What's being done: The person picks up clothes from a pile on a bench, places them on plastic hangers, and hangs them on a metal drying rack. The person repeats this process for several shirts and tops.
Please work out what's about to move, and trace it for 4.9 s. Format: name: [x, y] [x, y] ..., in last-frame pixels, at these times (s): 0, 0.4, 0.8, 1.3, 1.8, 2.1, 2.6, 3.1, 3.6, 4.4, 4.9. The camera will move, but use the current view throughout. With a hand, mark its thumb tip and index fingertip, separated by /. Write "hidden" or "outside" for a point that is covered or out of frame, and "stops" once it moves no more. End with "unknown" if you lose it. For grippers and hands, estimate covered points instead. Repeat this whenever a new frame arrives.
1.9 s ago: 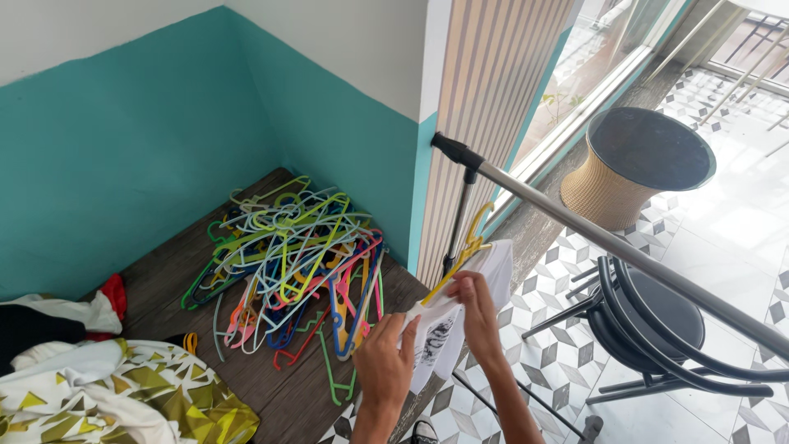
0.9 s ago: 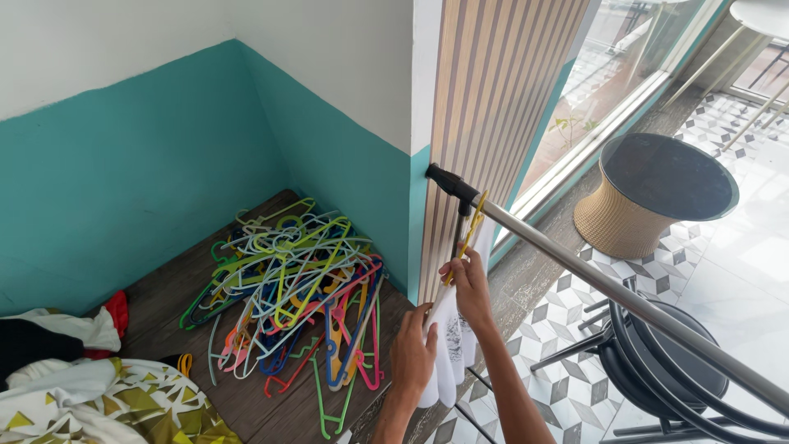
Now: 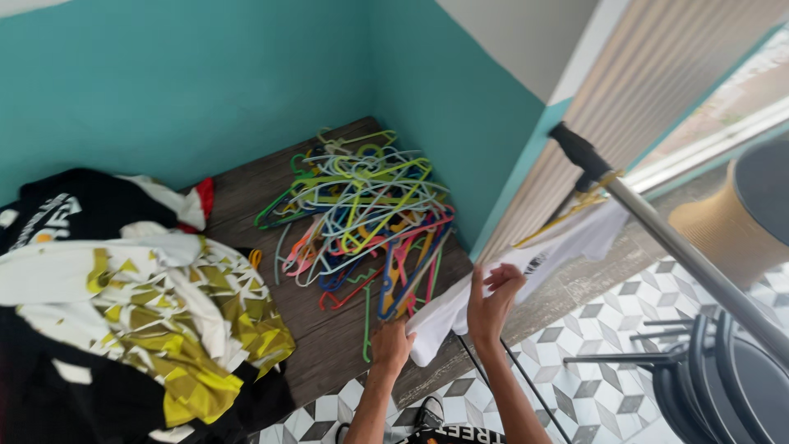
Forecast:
white T-shirt with black print: [524, 268] [519, 286] [520, 299] stops
light blue plastic hanger: [360, 212] [360, 212] [360, 212] [360, 212] [340, 197] [290, 205] [191, 284] [180, 296] [202, 283] [209, 258] [216, 257]
white and olive-yellow patterned jersey: [166, 308] [166, 308] [166, 308] [166, 308] [166, 308] [166, 308] [166, 308] [166, 308] [122, 280] [176, 283] [183, 362]
left hand: [414, 335]/[405, 324] [360, 338]/[351, 333] [314, 272]/[308, 270] [315, 228]/[314, 229] [290, 236]/[294, 239] [247, 278]/[253, 278] [187, 380]/[193, 375] [128, 394]/[145, 386] [59, 279]/[51, 274] [192, 296]/[189, 287] [29, 275]/[11, 263]
right hand: [475, 271]/[497, 265] [381, 303]/[385, 298] [356, 283]/[358, 280] [349, 249]/[349, 246] [345, 230]/[348, 222] [287, 220]/[292, 214] [181, 297]/[183, 292] [156, 302]/[159, 312] [171, 299]/[182, 301] [172, 265]/[180, 255] [194, 279]/[200, 275]

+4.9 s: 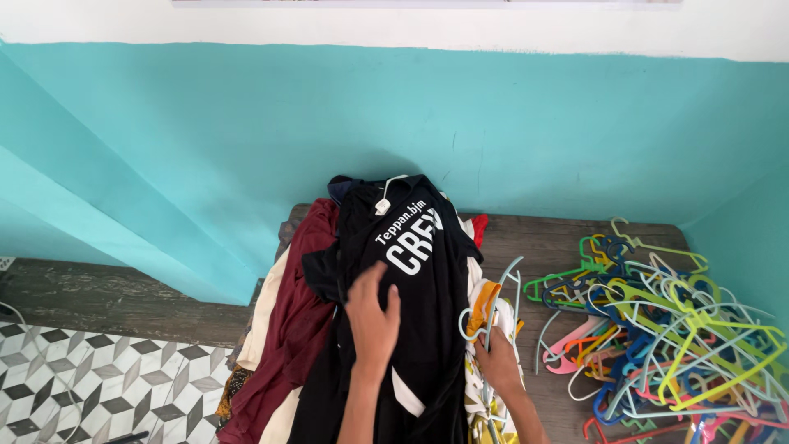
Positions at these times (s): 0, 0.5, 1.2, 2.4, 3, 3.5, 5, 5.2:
light blue plastic hanger: [491, 318] [496, 320] [496, 318] [542, 384] [573, 403] [593, 414] [612, 441] [604, 426]
black CREW T-shirt: [409, 277] [410, 282] [427, 305] [467, 368] [478, 389] [481, 382] [497, 380] [490, 379]
left hand: [391, 291]/[380, 269] [372, 289]/[365, 293] [424, 303]/[415, 297] [490, 422]/[486, 411] outside/[508, 418] [515, 409]/[507, 399] [589, 414]/[589, 391] [555, 431]/[552, 400]
right hand: [477, 340]/[483, 339] [482, 344]/[487, 339] [480, 336]/[487, 332] [521, 403]/[528, 401] [554, 423]/[569, 435] [564, 420]/[592, 440] [607, 437]/outside [604, 417]/[593, 427]

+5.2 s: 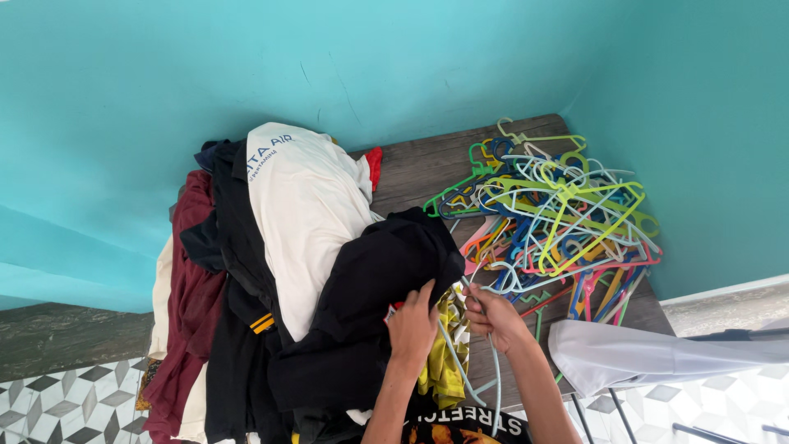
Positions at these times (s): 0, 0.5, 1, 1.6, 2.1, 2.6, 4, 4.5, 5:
light blue plastic hanger: [477, 294] [485, 316] [466, 268] [472, 295] [470, 256] [468, 247] [471, 252] [451, 257] [491, 273]
black CREW T-shirt: [380, 284] [384, 285] [378, 284] [381, 280] [384, 288] [384, 288] [390, 286] [382, 289] [408, 292]
left hand: [434, 308]/[430, 284] [413, 323]/[407, 315] [416, 343]/[405, 307] [403, 320]/[396, 306] [420, 346]/[406, 316] [430, 344]/[416, 313] [424, 348]/[411, 318] [434, 335]/[420, 312] [361, 316]/[357, 308]
right hand: [474, 286]/[466, 297] [488, 305]/[472, 309] [470, 254]/[456, 260] [477, 293]/[468, 298] [470, 247]/[462, 253] [470, 235]/[463, 242] [480, 240]/[465, 247] [459, 246]/[443, 253] [503, 271]/[481, 279]

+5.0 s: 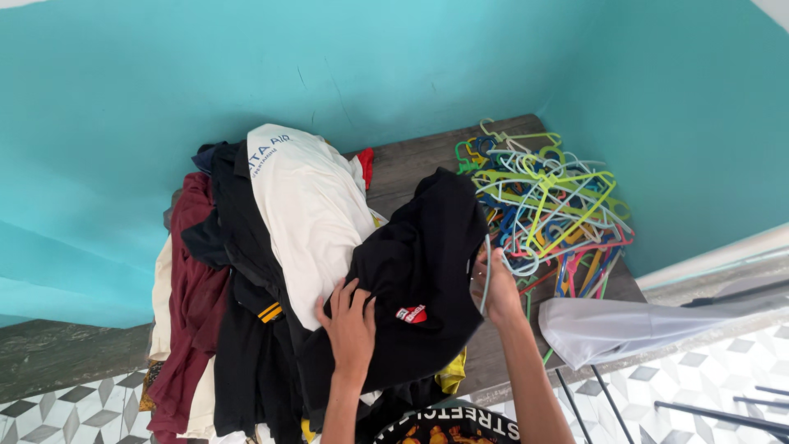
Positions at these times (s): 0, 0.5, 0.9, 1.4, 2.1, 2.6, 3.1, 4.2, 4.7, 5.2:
light blue plastic hanger: [489, 257] [490, 228] [416, 227] [383, 211] [377, 210] [453, 206] [506, 223] [648, 381] outside [681, 421]
black CREW T-shirt: [413, 277] [456, 286] [413, 286] [405, 268] [403, 263] [428, 275] [465, 281] [561, 421] outside outside
left hand: [371, 302]/[367, 294] [429, 333]/[430, 330] [343, 266]/[323, 244] [319, 220]/[322, 211] [322, 226]/[326, 219] [322, 236]/[315, 234] [431, 282]/[413, 252] outside/[470, 431] outside outside
right hand: [500, 253]/[480, 263] [490, 221]/[483, 249] [416, 228]/[424, 249] [461, 212]/[453, 211] [416, 211]/[420, 197] [500, 218]/[506, 211] [554, 251]/[562, 244] [718, 413]/[709, 405] outside [638, 428]/[621, 423]

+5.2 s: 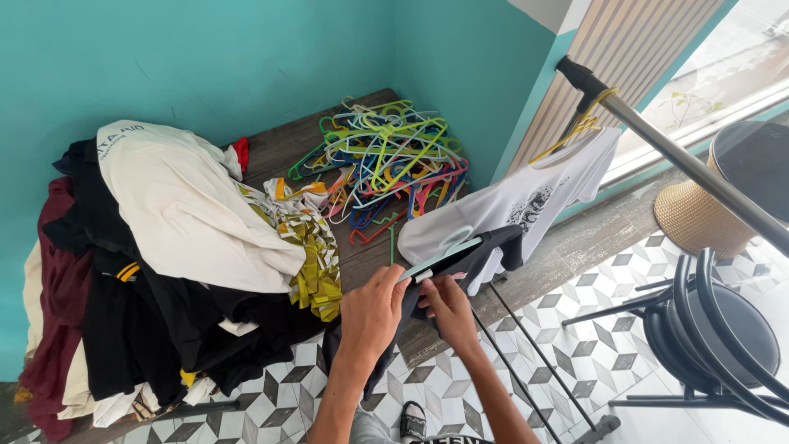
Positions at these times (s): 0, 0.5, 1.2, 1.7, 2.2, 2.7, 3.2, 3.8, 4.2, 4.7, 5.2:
light blue plastic hanger: [438, 258] [428, 236] [388, 212] [415, 256] [455, 245] [483, 239] [452, 256] [411, 233] [445, 241] [475, 247] [496, 256]
black CREW T-shirt: [438, 290] [436, 277] [407, 283] [425, 280] [414, 302] [427, 303] [479, 284] [410, 282] [429, 297] [440, 300] [450, 323]
left hand: [408, 277]/[400, 280] [394, 264]/[388, 263] [364, 245]/[357, 248] [394, 283]/[388, 283] [346, 353]/[332, 331] [334, 343]/[324, 341] [397, 289]/[397, 271] [344, 251]/[351, 240] [382, 262]/[388, 249] [373, 326]/[370, 306] [394, 350]/[385, 342]
right hand: [431, 283]/[426, 287] [407, 298]/[438, 267] [422, 308]/[425, 299] [422, 280]/[413, 275] [447, 247]/[440, 253] [475, 236]/[470, 245] [442, 253]/[434, 259] [519, 256]/[518, 255] [477, 252]/[484, 251] [451, 251]/[442, 258] [492, 250]/[477, 254]

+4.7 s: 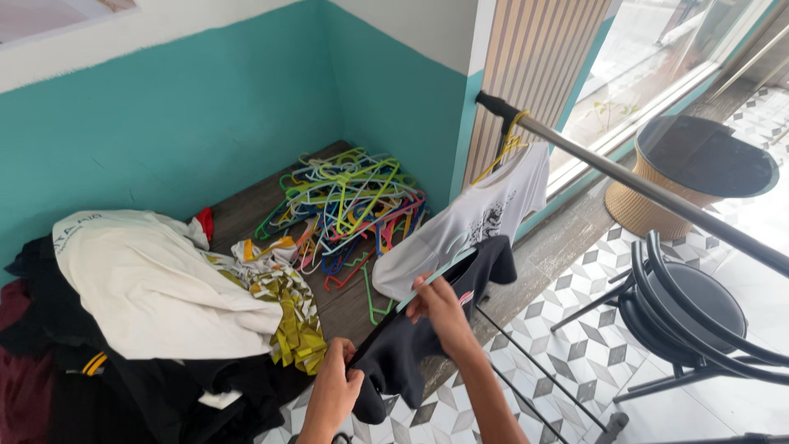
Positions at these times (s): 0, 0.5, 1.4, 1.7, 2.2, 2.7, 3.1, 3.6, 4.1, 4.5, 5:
light blue plastic hanger: [441, 270] [464, 275] [436, 294] [412, 294] [383, 323] [397, 324] [423, 311] [458, 291] [492, 245] [517, 215] [529, 183]
black CREW T-shirt: [419, 327] [434, 349] [442, 306] [413, 321] [415, 336] [401, 339] [430, 306] [428, 323] [455, 292] [477, 267] [505, 231]
left hand: [359, 367]/[353, 347] [384, 388]/[375, 382] [407, 346]/[408, 323] [375, 335]/[380, 321] [326, 372]/[335, 362] [364, 359]/[368, 356] [395, 348]/[397, 347] [396, 375]/[399, 345] [403, 325]/[407, 314] [433, 311]/[423, 310] [471, 276]/[453, 255]
right hand: [420, 278]/[414, 286] [459, 271]/[447, 277] [423, 308]/[419, 307] [478, 305]/[486, 296] [521, 287]/[518, 279] [479, 299]/[493, 293] [407, 335]/[408, 328] [451, 299]/[448, 291] [490, 245]/[485, 242] [508, 218]/[503, 219] [521, 185]/[517, 185]

